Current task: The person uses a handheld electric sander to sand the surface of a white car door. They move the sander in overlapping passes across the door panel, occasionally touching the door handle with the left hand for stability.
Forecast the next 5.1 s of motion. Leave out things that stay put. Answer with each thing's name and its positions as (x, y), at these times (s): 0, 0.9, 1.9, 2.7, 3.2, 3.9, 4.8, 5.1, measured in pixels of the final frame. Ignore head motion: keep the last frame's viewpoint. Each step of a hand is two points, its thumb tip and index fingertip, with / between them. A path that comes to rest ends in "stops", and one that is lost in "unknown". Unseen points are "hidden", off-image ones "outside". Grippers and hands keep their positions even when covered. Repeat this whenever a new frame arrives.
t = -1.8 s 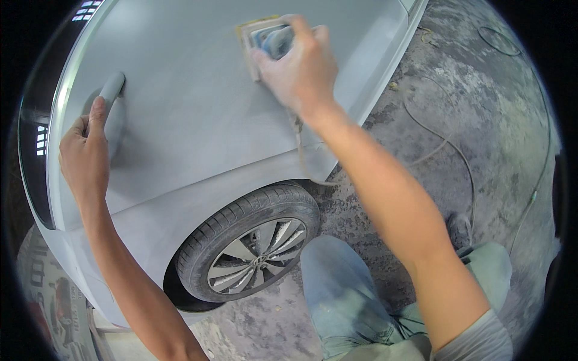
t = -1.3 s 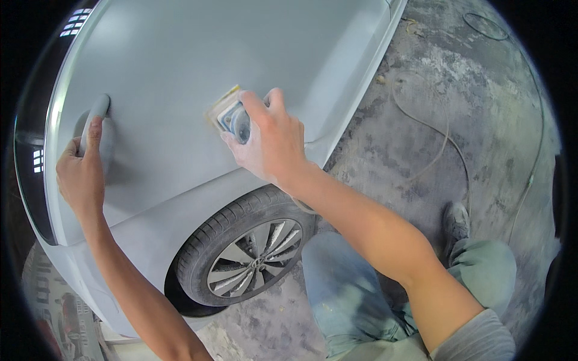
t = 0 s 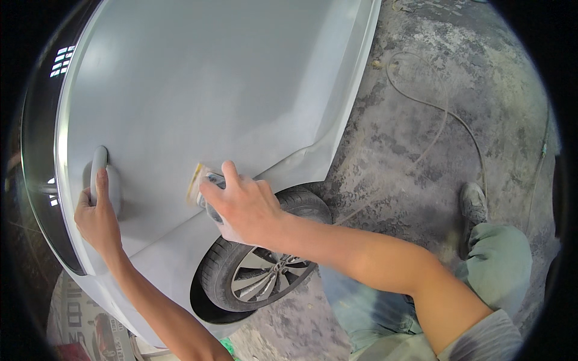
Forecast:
handheld sander with yellow pad: (208, 188) (167, 154) (200, 40) (206, 131) (232, 109) (229, 126) (232, 151) (233, 170)
left hand: (103, 169)/(88, 192) (100, 171)/(97, 195) (111, 172)/(98, 196) (122, 173)/(91, 191) (121, 170)/(90, 185) (119, 169)/(89, 180) (116, 172)/(93, 187) (116, 172)/(93, 189)
right hand: (221, 204)/(212, 178) (183, 170)/(165, 146) (198, 67)/(203, 27) (210, 149)/(218, 112) (227, 131)/(248, 99) (233, 143)/(251, 113) (237, 172)/(240, 142) (234, 184)/(236, 151)

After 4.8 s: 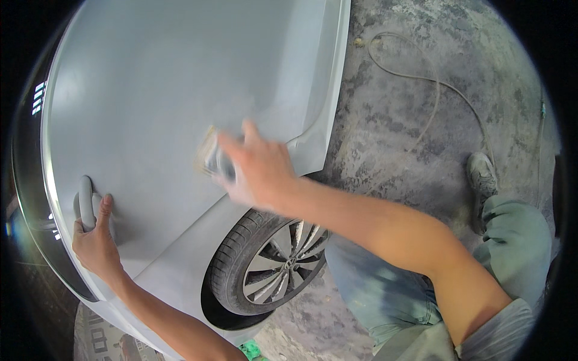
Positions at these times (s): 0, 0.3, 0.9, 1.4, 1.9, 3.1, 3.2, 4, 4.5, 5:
handheld sander with yellow pad: (217, 155) (221, 175) (215, 114) (222, 113) (237, 84) (233, 76) (246, 48) (235, 78) (226, 91) (260, 52)
left hand: (106, 197)/(88, 215) (105, 197)/(88, 218) (107, 197)/(91, 216) (107, 195)/(86, 213) (103, 206)/(81, 231) (102, 228)/(81, 228) (103, 223)/(83, 224) (101, 205)/(72, 219) (102, 212)/(73, 232) (102, 217)/(76, 239)
right hand: (225, 177)/(223, 144) (225, 189)/(221, 154) (218, 138)/(227, 103) (220, 132)/(236, 94) (237, 107)/(246, 72) (244, 102)/(232, 67) (244, 74)/(241, 36) (227, 101)/(240, 59) (225, 109)/(234, 70) (251, 64)/(268, 36)

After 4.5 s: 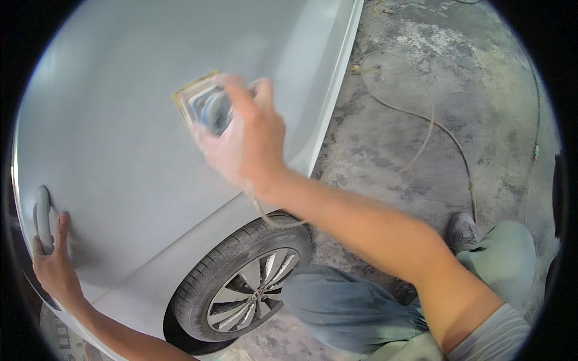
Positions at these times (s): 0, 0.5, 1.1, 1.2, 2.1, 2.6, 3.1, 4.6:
handheld sander with yellow pad: (207, 106) (253, 64) (225, 131) (224, 136) (221, 150) (242, 156) (221, 184) (269, 135)
left hand: (64, 220)/(37, 234) (63, 227)/(39, 243) (61, 233)/(36, 250) (63, 239)/(36, 248) (57, 240)/(39, 239) (59, 244)/(44, 236) (64, 230)/(35, 243) (50, 259)/(42, 237)
right hand: (203, 126)/(220, 81) (240, 78)/(266, 47) (229, 153)/(234, 113) (231, 162)/(230, 123) (226, 162)/(219, 125) (248, 176)/(236, 140) (238, 199)/(215, 175) (279, 154)/(274, 128)

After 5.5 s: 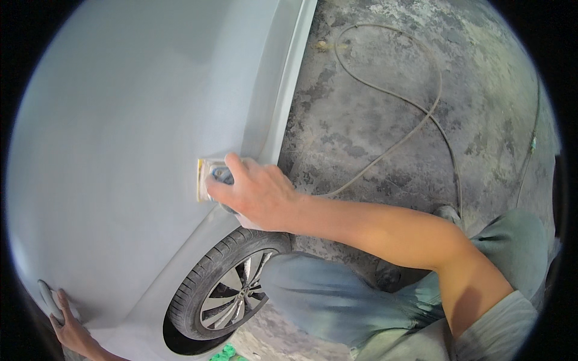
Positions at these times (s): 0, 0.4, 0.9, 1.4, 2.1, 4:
handheld sander with yellow pad: (217, 180) (211, 94) (217, 122) (218, 89) (207, 149) outside
left hand: (56, 299)/(50, 299) (56, 297)/(52, 303) (64, 307)/(51, 295) (63, 290)/(57, 308) (65, 287)/(58, 308) (75, 308)/(76, 316)
right hand: (233, 190)/(211, 175) (227, 117)/(216, 85) (228, 137)/(222, 106) (228, 110)/(226, 77) (222, 168)/(210, 132) outside

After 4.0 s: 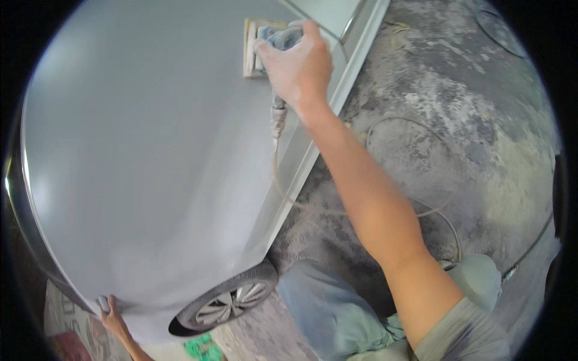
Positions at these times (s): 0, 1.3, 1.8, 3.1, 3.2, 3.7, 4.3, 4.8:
handheld sander with yellow pad: (271, 47) (220, 147) (193, 206) (201, 226) (210, 196) (202, 247) (224, 176) (199, 213)
left hand: (108, 297)/(104, 299) (105, 299)/(96, 300) (103, 295)/(96, 299) (236, 266)/(245, 248) (236, 230)/(245, 212) (222, 272)/(222, 256) (247, 207)/(263, 204) (226, 240)/(230, 234)
right hand: (256, 62)/(285, 43) (221, 162)/(225, 129) (205, 223)/(192, 205) (215, 240)/(198, 235) (222, 215)/(206, 202) (213, 263)/(196, 258) (226, 198)/(223, 170) (215, 236)/(193, 226)

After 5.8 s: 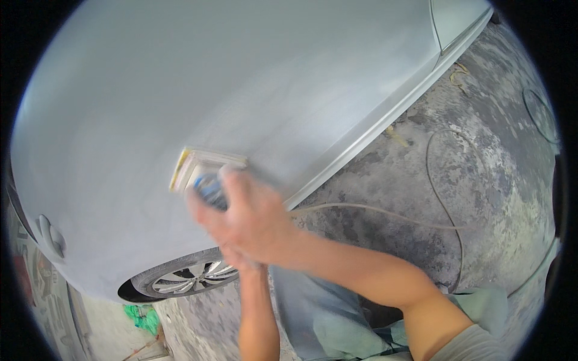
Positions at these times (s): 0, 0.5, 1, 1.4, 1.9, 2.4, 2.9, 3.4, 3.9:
handheld sander with yellow pad: (206, 179) (240, 140) (324, 74) (247, 144) (270, 118) (286, 106) (347, 59) (197, 159) (322, 44)
left hand: (218, 224)/(229, 206) (241, 192)/(261, 175) (339, 109)/(340, 125) (255, 192)/(265, 198) (270, 161)/(277, 173) (286, 155)/(292, 163) (354, 96)/(344, 129) (198, 219)/(201, 200) (328, 93)/(330, 112)
right hand: (216, 210)/(192, 191) (250, 176)/(234, 147) (324, 104)/(346, 64) (258, 182)/(261, 133) (275, 158)/(298, 106) (286, 144)/(317, 95) (335, 87)/(372, 54) (207, 191)/(182, 163) (324, 71)/(352, 30)

